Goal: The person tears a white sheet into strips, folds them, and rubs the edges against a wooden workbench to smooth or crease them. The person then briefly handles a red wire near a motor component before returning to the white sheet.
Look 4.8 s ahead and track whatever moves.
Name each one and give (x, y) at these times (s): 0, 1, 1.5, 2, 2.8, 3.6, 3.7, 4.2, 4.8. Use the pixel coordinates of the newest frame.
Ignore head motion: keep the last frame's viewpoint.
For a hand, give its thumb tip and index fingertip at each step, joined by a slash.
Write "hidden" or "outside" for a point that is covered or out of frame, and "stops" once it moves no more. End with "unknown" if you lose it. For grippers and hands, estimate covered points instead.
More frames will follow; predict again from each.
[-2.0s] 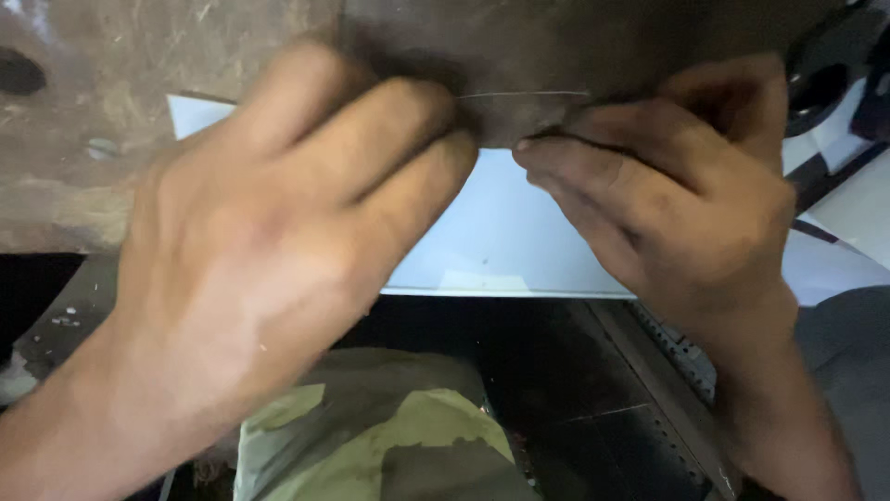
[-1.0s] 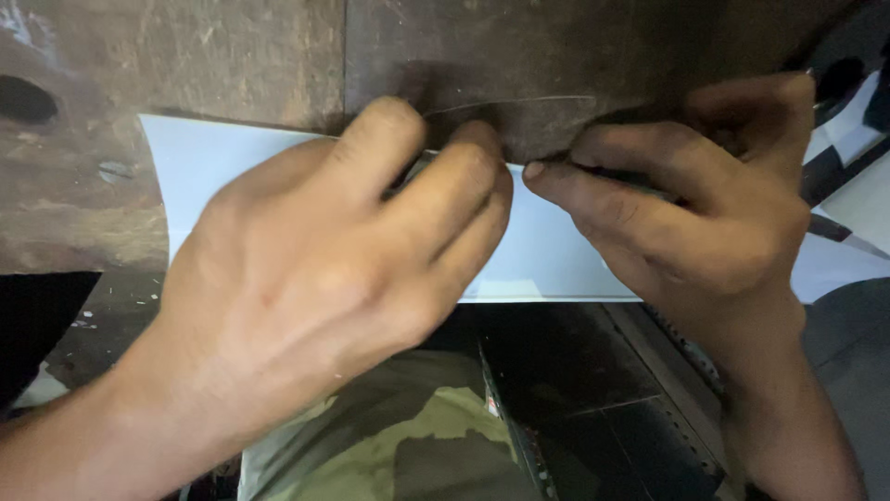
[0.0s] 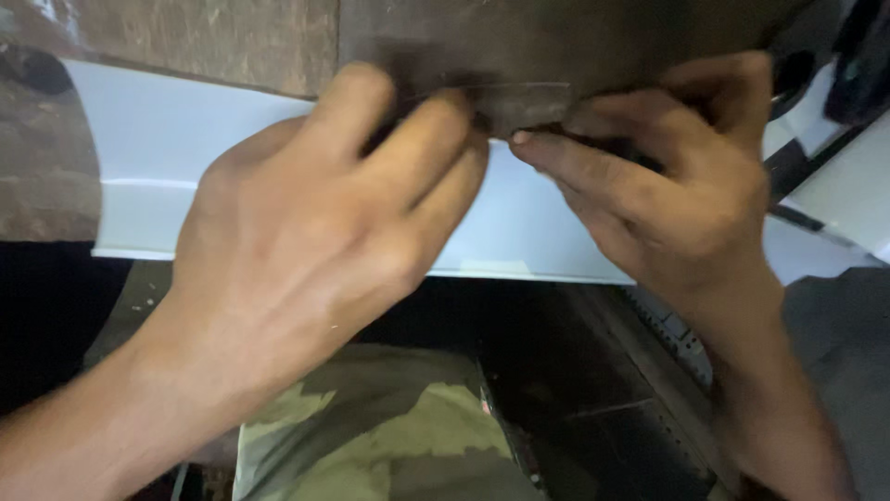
long white plastic strip: (480, 223) (468, 223) (506, 230) (463, 239) (155, 184) (184, 183) (179, 184) (171, 183) (199, 186)
left hand: (408, 171)/(457, 130) (418, 186)/(467, 134) (436, 168)/(463, 158) (422, 187)/(464, 155) (420, 183)/(460, 140) (433, 166)/(459, 157) (435, 168)/(462, 154) (438, 196)/(479, 154) (463, 196)/(497, 159)
right hand: (535, 171)/(531, 150) (533, 166)/(543, 145) (534, 179)/(532, 159) (536, 176)/(538, 162) (514, 173)/(527, 145) (534, 169)/(545, 155) (530, 171)/(547, 155) (542, 180)/(543, 164) (563, 182)/(561, 171)

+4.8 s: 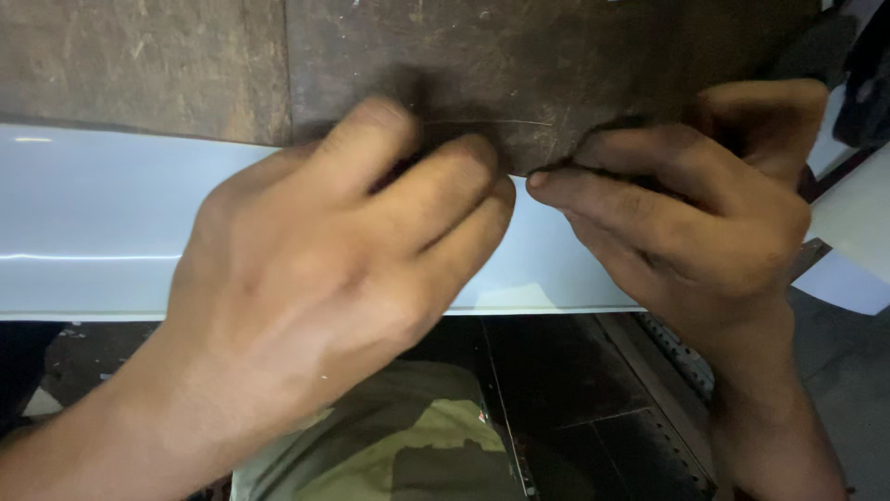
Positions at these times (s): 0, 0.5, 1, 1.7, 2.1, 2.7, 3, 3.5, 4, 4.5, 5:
long white plastic strip: (146, 225) (169, 225) (194, 215) (166, 216) (158, 211) (165, 211) (165, 209) (174, 210) (56, 197) outside outside
left hand: (441, 229)/(478, 190) (461, 226)/(501, 192) (484, 228)/(532, 179) (458, 214)/(512, 159) (456, 206)/(483, 187) (455, 211)/(482, 183) (469, 206)/(510, 176) (471, 204)/(508, 175) (403, 158)/(450, 111) (17, 81)/outside outside
right hand: (552, 205)/(550, 194) (562, 204)/(571, 191) (568, 213)/(583, 191) (551, 194)/(563, 171) (554, 195)/(561, 184) (581, 193)/(578, 187) (575, 198)/(588, 192) (572, 197)/(576, 191) (514, 124)/(515, 108) (339, 77)/(316, 32) (337, 42)/(300, 4)

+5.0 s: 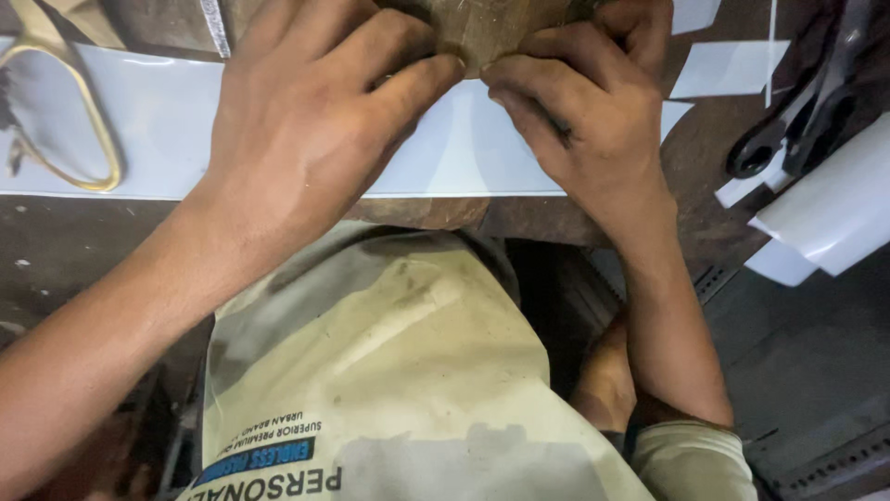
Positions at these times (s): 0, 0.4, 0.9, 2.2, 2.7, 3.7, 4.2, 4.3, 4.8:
long white plastic strip: (181, 128) (187, 130) (182, 141) (402, 160) (403, 159) (437, 163) (456, 168) stops
left hand: (400, 112)/(437, 68) (401, 118)/(434, 81) (395, 124)/(420, 88) (585, 153)/(607, 128) (585, 150)/(593, 138) (610, 169)/(636, 140) (623, 168)/(645, 141) (622, 170)/(644, 144) (617, 176)/(644, 150)
right hand: (508, 96)/(505, 80) (514, 101)/(498, 88) (529, 121)/(518, 101) (632, 155)/(633, 138) (655, 150)/(637, 139) (650, 170)/(655, 156) (645, 175)/(646, 161) (653, 177)/(656, 155) (649, 175)/(655, 159)

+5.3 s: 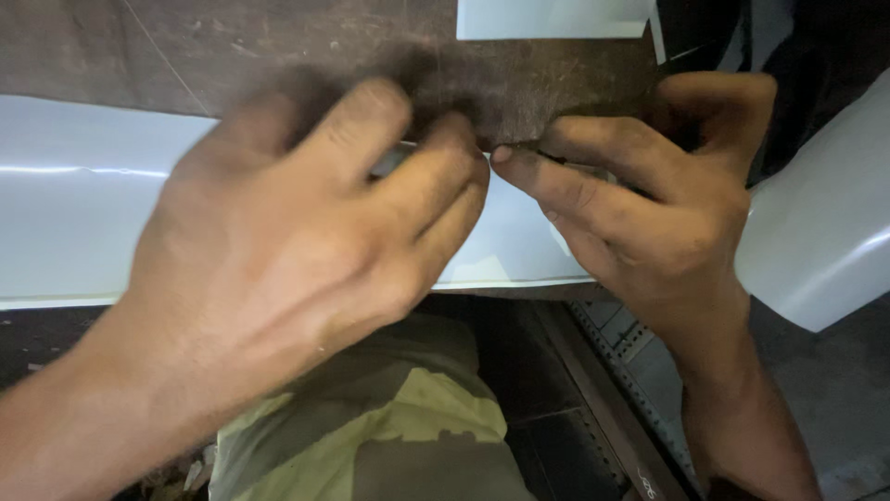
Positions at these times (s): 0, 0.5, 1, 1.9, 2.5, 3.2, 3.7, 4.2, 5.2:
long white plastic strip: (97, 206) (115, 195) (103, 186) (152, 188) (185, 186) (193, 171) (201, 172) (224, 166) (225, 144)
left hand: (411, 198)/(436, 158) (431, 207)/(463, 168) (416, 203)/(435, 182) (441, 211)/(469, 181) (500, 203)/(529, 177) (481, 220)/(521, 189) (480, 223)/(506, 197) (502, 220)/(523, 204) (493, 217)/(500, 200)
right hand: (514, 185)/(505, 164) (538, 192)/(528, 180) (547, 203)/(540, 180) (551, 218)/(538, 196) (550, 226)/(561, 196) (569, 224)/(566, 204) (569, 228)/(564, 211) (575, 239)/(571, 221) (583, 226)/(584, 215)

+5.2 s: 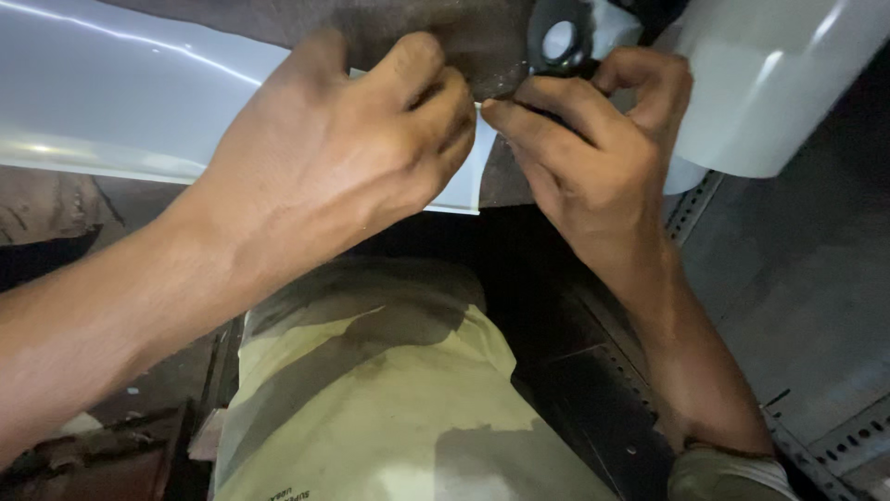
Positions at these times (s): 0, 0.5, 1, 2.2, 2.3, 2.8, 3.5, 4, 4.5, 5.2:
long white plastic strip: (132, 100) (60, 80) outside outside outside outside outside outside outside outside
left hand: (402, 131)/(407, 115) (433, 119)/(475, 85) (425, 177)/(429, 129) (461, 172)/(463, 107) (439, 209)/(439, 152) (434, 211)/(415, 169) (387, 243)/(376, 209) (404, 189)/(412, 139) (525, 91)/(585, 48) (501, 112)/(512, 96)
right hand: (511, 131)/(499, 115) (522, 137)/(492, 102) (446, 161)/(463, 127) (448, 147)/(459, 102) (455, 184)/(465, 150) (450, 195)/(459, 170) (611, 200)/(623, 183) (522, 190)/(530, 157) (498, 126)/(504, 91) (539, 181)/(532, 161)

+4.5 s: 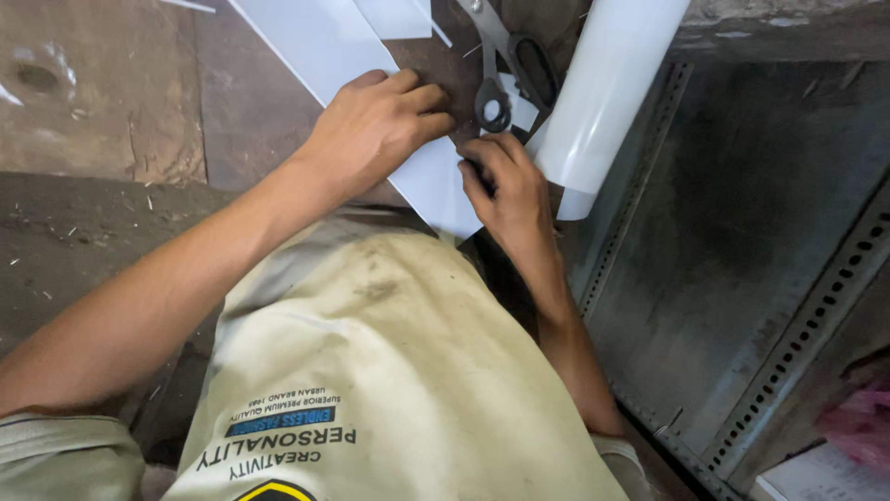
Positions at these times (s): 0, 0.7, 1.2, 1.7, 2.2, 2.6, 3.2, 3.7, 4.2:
long white plastic strip: (323, 42) (337, 61) (303, 24) (281, 43) (275, 40) (286, 46) (287, 44) (277, 35) (330, 56)
left hand: (465, 118)/(494, 104) (454, 134)/(461, 129) (432, 98)/(456, 80) (409, 116)/(414, 111) (403, 119)/(411, 114) (404, 119)/(416, 114) (400, 123)/(412, 116) (402, 128)/(415, 121) (449, 155)/(460, 143)
right hand: (455, 158)/(459, 137) (480, 205)/(476, 188) (450, 170)/(451, 152) (399, 147)/(406, 129) (420, 167)/(427, 149) (415, 170)/(409, 150) (428, 184)/(423, 168) (447, 212)/(446, 192) (446, 183)/(447, 161)

